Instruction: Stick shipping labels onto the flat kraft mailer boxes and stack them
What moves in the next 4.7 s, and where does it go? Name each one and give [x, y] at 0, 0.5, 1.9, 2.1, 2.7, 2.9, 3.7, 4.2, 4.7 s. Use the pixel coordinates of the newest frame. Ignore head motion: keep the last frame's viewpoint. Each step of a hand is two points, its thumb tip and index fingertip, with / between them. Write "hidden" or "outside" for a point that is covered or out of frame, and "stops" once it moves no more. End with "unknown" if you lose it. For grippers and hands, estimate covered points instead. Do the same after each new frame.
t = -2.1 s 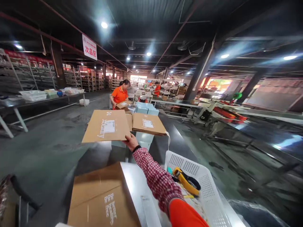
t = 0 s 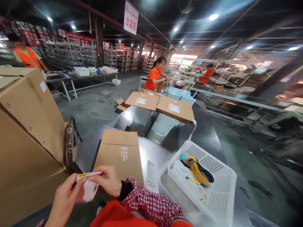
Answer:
flat kraft mailer box: [118, 159] [118, 159] [120, 145] [129, 105] [143, 99] stops
white label backing strip: [88, 188] [99, 194] hidden hidden hidden [95, 144] [100, 179] [98, 193] [98, 192]
white shipping label: [89, 177] [123, 152] [122, 144] [131, 106] [143, 99] stops
white shipping label: hidden hidden hidden hidden hidden hidden [101, 174] [98, 190] [117, 160]
left hand: [87, 179]/[84, 183] [88, 195]/[92, 192] unknown
right hand: [89, 179]/[89, 173] [122, 147]/[122, 146] [143, 143]/[145, 135] [150, 107]/[151, 105] [126, 111]/[126, 109] [108, 154]/[96, 145] [104, 173]/[105, 171] [104, 172]/[103, 175] [116, 157]/[119, 149]

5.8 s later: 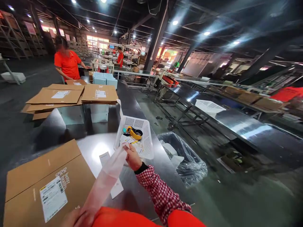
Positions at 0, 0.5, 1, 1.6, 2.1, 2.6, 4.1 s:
white label backing strip: [105, 182] [165, 150] [170, 143] hidden hidden hidden hidden
shipping label on backing paper: [114, 183] [114, 183] [111, 177] [95, 173] [65, 195] [44, 192] [29, 152]
right hand: [122, 147]/[120, 150] [166, 148]/[166, 145] [174, 142]/[175, 144] [112, 146]/[110, 147] [82, 169]/[78, 171] [56, 177]/[58, 176] [18, 139]/[25, 141]

